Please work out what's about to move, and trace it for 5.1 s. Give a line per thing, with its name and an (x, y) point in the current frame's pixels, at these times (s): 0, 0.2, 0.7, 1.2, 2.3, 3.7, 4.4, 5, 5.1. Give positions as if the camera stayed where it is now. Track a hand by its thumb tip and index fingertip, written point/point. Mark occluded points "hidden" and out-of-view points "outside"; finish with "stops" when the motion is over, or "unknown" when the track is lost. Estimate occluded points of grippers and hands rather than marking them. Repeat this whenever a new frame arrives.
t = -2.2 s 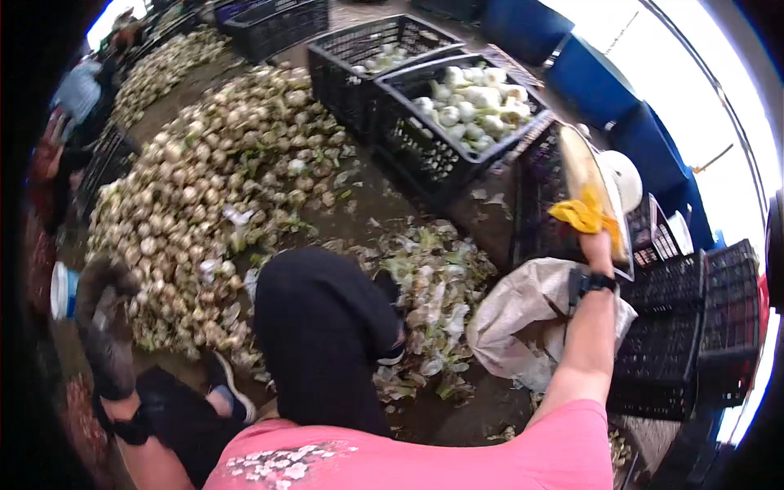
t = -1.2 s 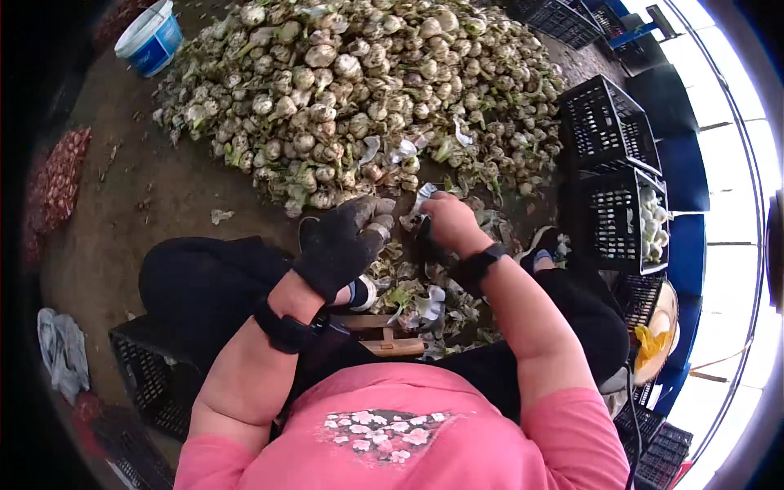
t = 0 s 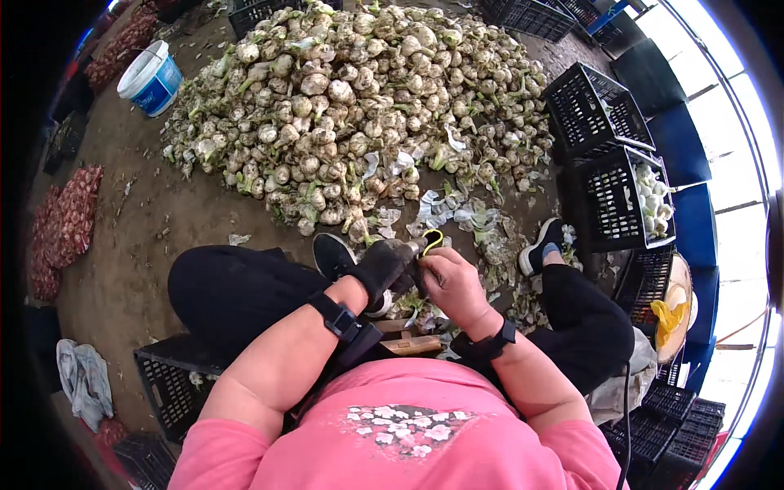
dark work glove: (420, 260) (416, 259) (419, 263) (420, 236) (424, 243) (438, 271) hidden hidden hidden
left hand: (416, 244)/(418, 261) (414, 248)/(418, 256) (414, 260)/(415, 256) (430, 278)/(431, 269) (426, 292)/(427, 281) (423, 286)/(440, 277) (412, 321)/(411, 314) (421, 282)/(420, 269) (417, 286)/(418, 272)
right hand: (427, 269)/(424, 260) (420, 278)/(417, 268) (432, 251)/(429, 246) (433, 235)/(425, 235) (420, 213)/(401, 204) (483, 201)/(412, 183) (414, 211)/(419, 197) (371, 290)/(359, 274) (392, 296)/(381, 279)

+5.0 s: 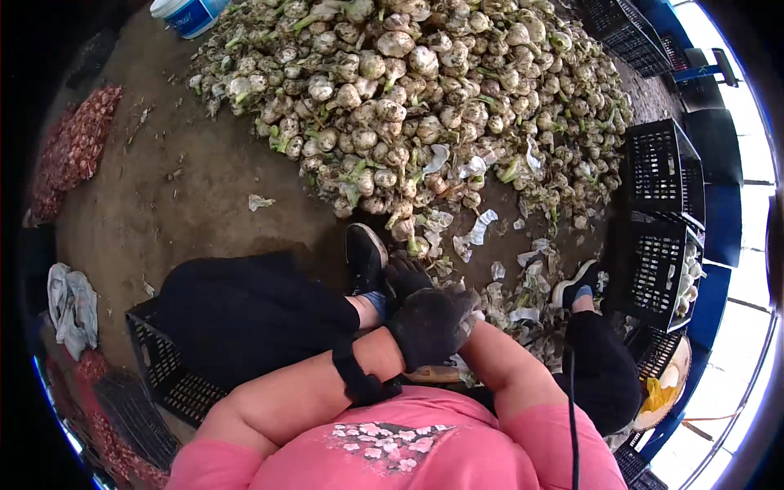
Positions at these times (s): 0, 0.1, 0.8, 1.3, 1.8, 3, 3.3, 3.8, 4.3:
large garlic bulb with green stem: hidden hidden hidden (455, 235) (503, 291) (496, 284) (495, 286) (506, 280) (511, 281)
left hand: (466, 323)/(467, 307) (460, 325)/(463, 308) (458, 261)/(464, 240) (454, 260)/(459, 211) (484, 284)/(504, 288) (462, 280)/(482, 245) (485, 278)/(490, 248) (478, 290)/(493, 276) (448, 278)/(455, 236)
right hand: (398, 292)/(389, 271) (418, 303)/(411, 282) (441, 144)/(447, 135) (467, 261)/(467, 250) (503, 310)/(527, 256) (477, 308)/(522, 249) (469, 300)/(521, 252) (529, 277)/(509, 256) (537, 288)/(522, 266)

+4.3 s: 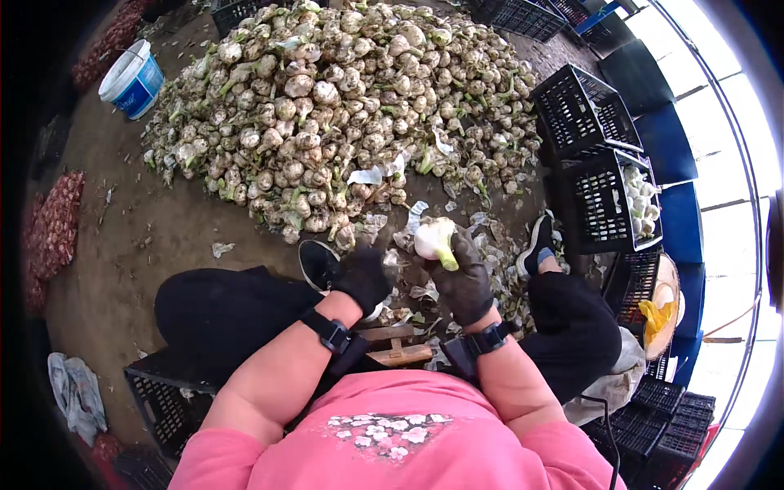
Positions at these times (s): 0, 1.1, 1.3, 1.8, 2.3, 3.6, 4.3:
large garlic bulb with green stem: (434, 239) (412, 244) (415, 246) (408, 260) (409, 255) (420, 277) (420, 270)
white-green piece of garlic peel: hidden hidden hidden hidden hidden (455, 255) (451, 202)
left hand: (389, 263)/(384, 224) (404, 268)/(398, 231) (408, 264)/(406, 234) (409, 280)/(416, 233) (396, 272)/(410, 225) (408, 284)/(418, 244) (408, 291)/(431, 245)
right hand: (459, 237)/(440, 224) (423, 255)/(422, 263) (427, 257)/(429, 263) (427, 265)/(437, 264) (433, 248)/(431, 252) (468, 240)/(457, 233) (477, 234)/(482, 227)

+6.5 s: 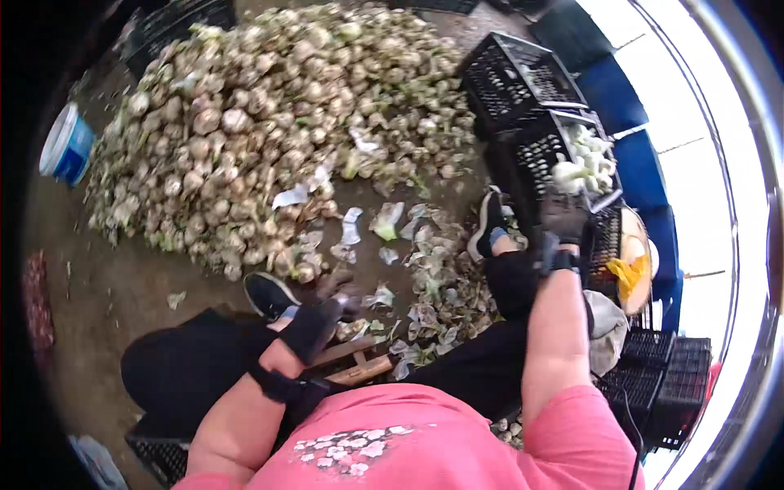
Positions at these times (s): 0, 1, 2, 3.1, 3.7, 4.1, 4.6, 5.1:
garlic bulb with short stem: hidden (268, 201) (321, 260) (359, 258) (328, 266) (332, 250) (335, 255) (329, 268)
left hand: (354, 290)/(354, 269) (269, 240)/(252, 232) (304, 268)/(293, 229) (331, 289)/(320, 256) (339, 293)/(343, 271) (333, 286)/(317, 254) (327, 274)/(321, 239) (325, 285)/(325, 253)
right hand: (540, 187)/(546, 174) (260, 202)/(259, 191) (316, 275)/(320, 235) (371, 258)/(362, 237) (348, 267)/(333, 258) (352, 262)/(345, 257) (360, 237)/(346, 241) (340, 273)/(346, 281)

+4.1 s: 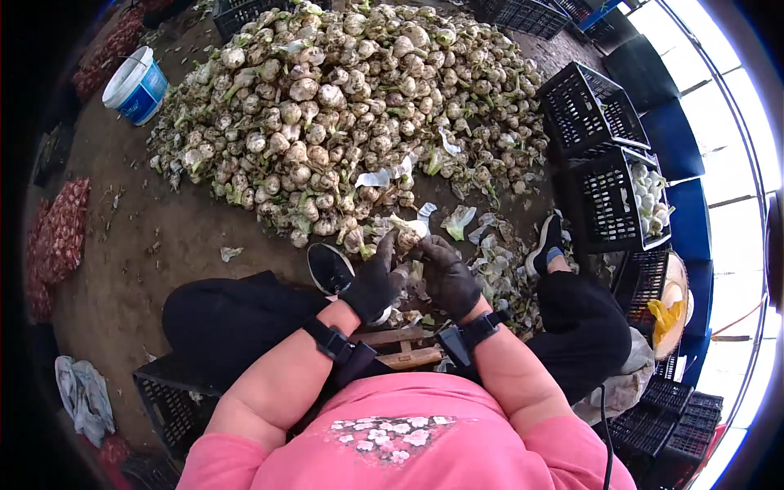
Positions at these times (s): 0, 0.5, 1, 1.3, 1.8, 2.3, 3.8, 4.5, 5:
garlic bulb with short stem: (412, 234) (417, 238) (407, 250) (409, 251) (401, 251) (393, 242) (409, 269) (405, 280) (405, 277)
left hand: (404, 269)/(393, 236) (407, 254)/(407, 220) (399, 266)/(406, 235) (399, 270)/(408, 233) (399, 261)/(403, 242) (396, 256)/(406, 248) (418, 286)/(421, 280) (392, 298)/(386, 299) (397, 294)/(391, 290)
right hand: (430, 248)/(424, 242) (442, 227)/(428, 228) (417, 256)/(419, 266) (430, 247)/(420, 257) (415, 265)/(424, 265) (419, 249)/(426, 252) (419, 280)/(422, 257) (417, 278)/(423, 277) (426, 268)/(430, 270)

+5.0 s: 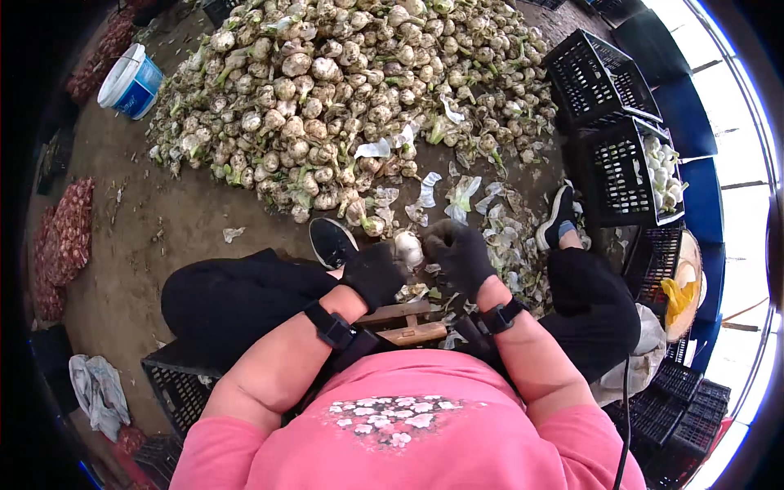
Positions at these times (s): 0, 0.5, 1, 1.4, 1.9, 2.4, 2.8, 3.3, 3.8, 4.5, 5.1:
garlic bulb with short stem: (408, 249) (414, 249) (425, 249) (425, 250) (613, 114) hidden hidden hidden hidden hidden hidden
garlic bulb with pale stem: hidden hidden hidden hidden hidden (318, 155) (377, 193) (423, 204) (407, 218) (430, 241) (411, 230)
left hand: (399, 267)/(393, 263) (405, 262)/(398, 260) (416, 263)/(413, 250) (414, 252)/(412, 242) (416, 259)/(422, 238) (387, 225)/(388, 213) (377, 199)/(365, 184) (399, 221)/(405, 195) (396, 223)/(397, 189) (391, 241)/(395, 222) (413, 249)/(416, 211)
right hand: (428, 239)/(432, 241) (440, 224)/(443, 228) (424, 220)/(431, 221) (443, 213)/(446, 219) (607, 109)/(594, 104) (318, 172)/(324, 157) (382, 185)/(381, 177) (413, 223)/(421, 188) (418, 211)/(410, 203) (450, 210)/(421, 216) (426, 225)/(437, 227)

